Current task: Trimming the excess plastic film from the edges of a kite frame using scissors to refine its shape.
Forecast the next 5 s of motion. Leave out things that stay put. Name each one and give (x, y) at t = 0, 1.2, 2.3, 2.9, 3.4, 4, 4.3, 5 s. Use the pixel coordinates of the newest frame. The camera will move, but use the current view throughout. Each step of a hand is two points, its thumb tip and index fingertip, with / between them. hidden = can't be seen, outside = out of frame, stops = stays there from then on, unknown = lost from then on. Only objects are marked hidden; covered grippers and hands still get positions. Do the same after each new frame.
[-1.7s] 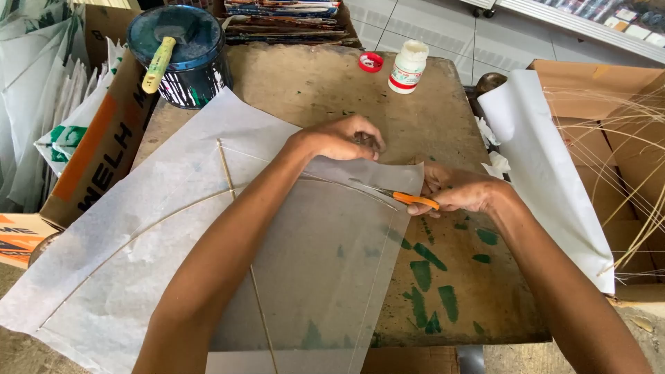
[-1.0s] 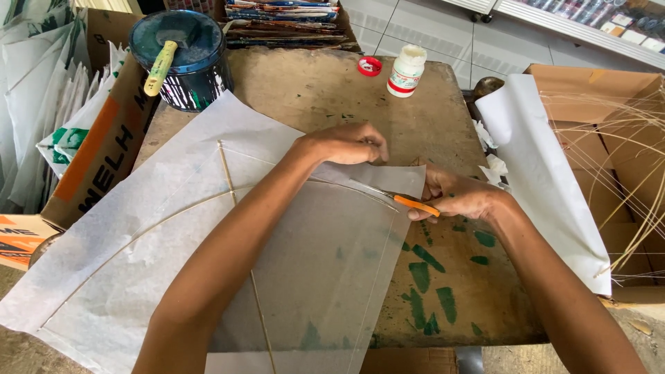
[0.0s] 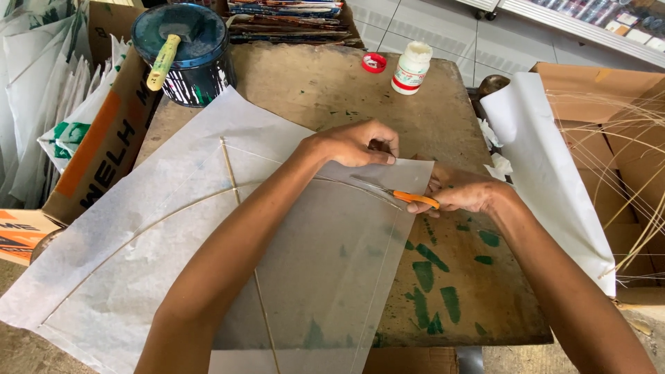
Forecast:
orange-handled scissors: (399, 194) (394, 192) (388, 190) (382, 189) (376, 185) (373, 184) stops
left hand: (397, 162)/(394, 161) (398, 161)/(395, 160) (397, 161)/(395, 159) (399, 160)/(398, 158) (399, 158)/(396, 156) (401, 159)/(398, 152) (362, 145)/(365, 142) (363, 148)/(363, 144)
right hand: (407, 213)/(399, 190) (404, 213)/(401, 184) (400, 209)/(397, 185) (391, 211)/(397, 198) (379, 207)/(392, 197) (375, 206)/(379, 189) (378, 211)/(382, 197) (370, 204)/(375, 190)

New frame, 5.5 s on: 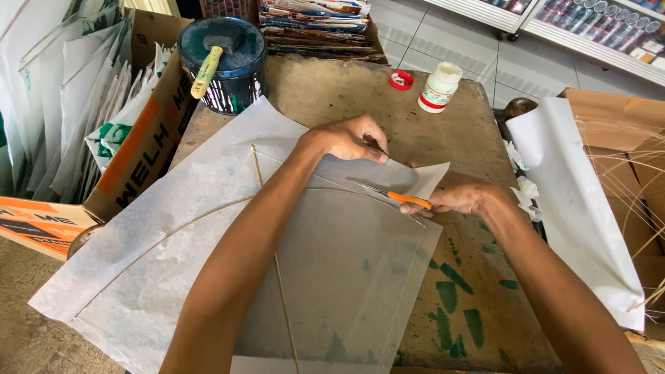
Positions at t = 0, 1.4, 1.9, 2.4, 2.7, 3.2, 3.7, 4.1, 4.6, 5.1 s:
orange-handled scissors: (393, 195) (388, 196) (382, 192) (379, 190) (376, 188) (373, 188) (380, 191) (379, 191) (372, 189) (368, 187)
right hand: (403, 214)/(409, 172) (394, 219)/(397, 190) (384, 210)/(401, 205) (390, 214)/(388, 184) (384, 210)/(380, 181) (382, 207)/(382, 194) (393, 214)/(389, 180) (392, 215)/(391, 189) (374, 214)/(384, 199) (369, 210)/(374, 192)

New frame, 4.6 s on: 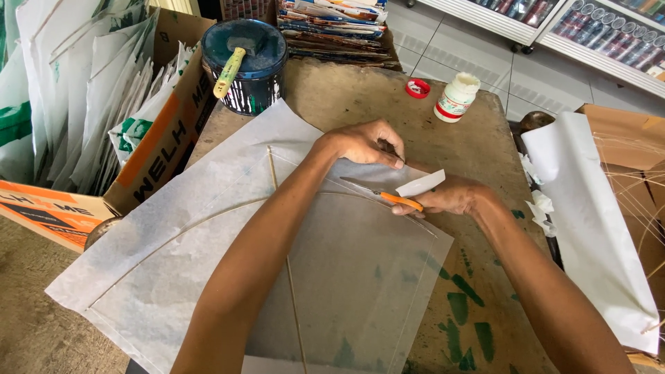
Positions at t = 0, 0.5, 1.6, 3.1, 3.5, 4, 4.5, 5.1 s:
orange-handled scissors: (386, 195) (382, 193) (375, 189) (366, 185) (362, 182) (358, 180) (353, 179) (350, 178)
left hand: (407, 168)/(406, 163) (407, 166)/(409, 158) (368, 151)/(367, 148) stops
right hand: (387, 221)/(397, 206) (383, 217)/(388, 199) (380, 210)/(381, 191) (375, 207)/(372, 189) (372, 204)/(368, 186) (368, 202)/(364, 183) (363, 200)/(361, 183) (353, 200)/(355, 183)

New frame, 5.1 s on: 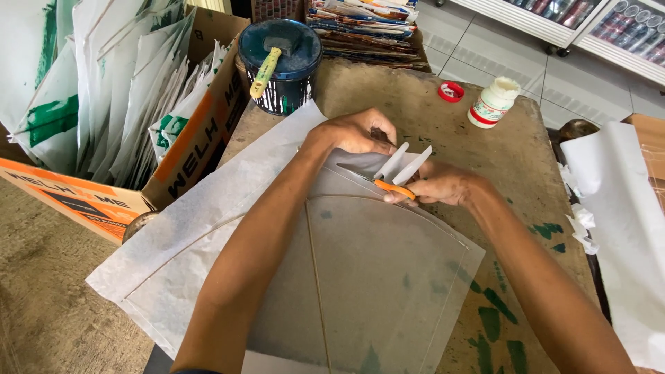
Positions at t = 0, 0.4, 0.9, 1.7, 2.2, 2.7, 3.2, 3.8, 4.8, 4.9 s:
orange-handled scissors: (380, 183) (375, 181) (421, 193) (485, 213) (466, 210) (450, 207) (485, 149) (472, 126) (441, 197) (436, 195)
kite frame covered with translucent plastic film: (315, 263) (315, 261) (315, 263) (338, 266) (345, 261) (350, 260) (351, 262) (355, 260) (346, 257) (345, 256)
left hand: (401, 152)/(402, 150) (398, 151)/(399, 150) (400, 161)/(401, 152) (439, 148)/(437, 140) (434, 141)/(431, 136) (410, 148)/(428, 141) (417, 149)/(425, 146) (411, 141)/(415, 131) (395, 136)/(401, 133) (395, 137)/(400, 133)
right hand: (383, 206)/(385, 188) (380, 204)/(387, 191) (424, 215)/(438, 211) (491, 239)/(499, 191) (467, 238)/(479, 189) (454, 226)/(462, 192) (469, 168)/(523, 136) (461, 149)/(509, 115) (445, 212)/(448, 183) (441, 209)/(445, 181)

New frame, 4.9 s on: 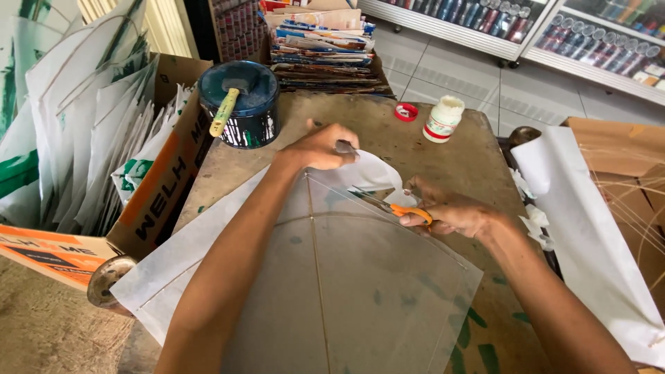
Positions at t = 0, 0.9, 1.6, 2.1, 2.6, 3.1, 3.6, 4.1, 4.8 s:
orange-handled scissors: (395, 209) (376, 196) (370, 194) (367, 192) (365, 191) (368, 192) (367, 193) (365, 191) (360, 190)
left hand: (353, 159)/(358, 154) (365, 157)/(368, 154) stops
right hand: (398, 222)/(402, 195) (378, 209)/(382, 192) (372, 208)/(378, 201) (369, 207)/(376, 203) (368, 207)/(372, 201) (373, 208)/(370, 195) (375, 211)/(369, 190) (375, 208)/(366, 185) (366, 206)/(360, 187)

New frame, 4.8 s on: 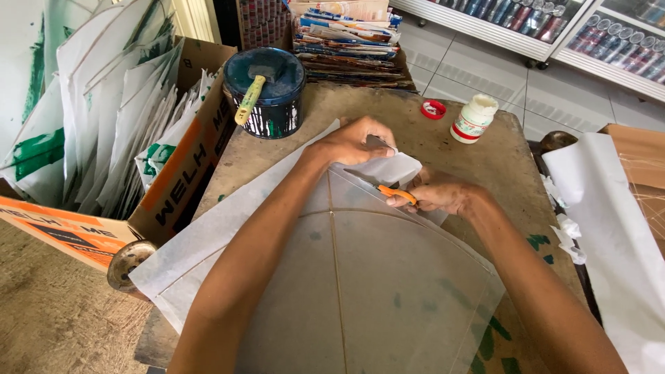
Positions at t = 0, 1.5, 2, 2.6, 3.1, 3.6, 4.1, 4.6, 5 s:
orange-handled scissors: (382, 189) (371, 182) (370, 184) (368, 181) (365, 179) (362, 175) (360, 175) (355, 172) (355, 171)
left hand: (394, 157)/(398, 152) (398, 155)/(401, 150) (374, 142)/(381, 139) (357, 132)/(366, 133) stops
right hand: (388, 207)/(382, 186) (377, 203)/(377, 182) (375, 203)/(375, 182) (363, 197)/(375, 196) (365, 196)/(370, 188) (362, 193)/(366, 184) (358, 192)/(364, 182) (353, 189)/(363, 179) (354, 188)/(361, 178)

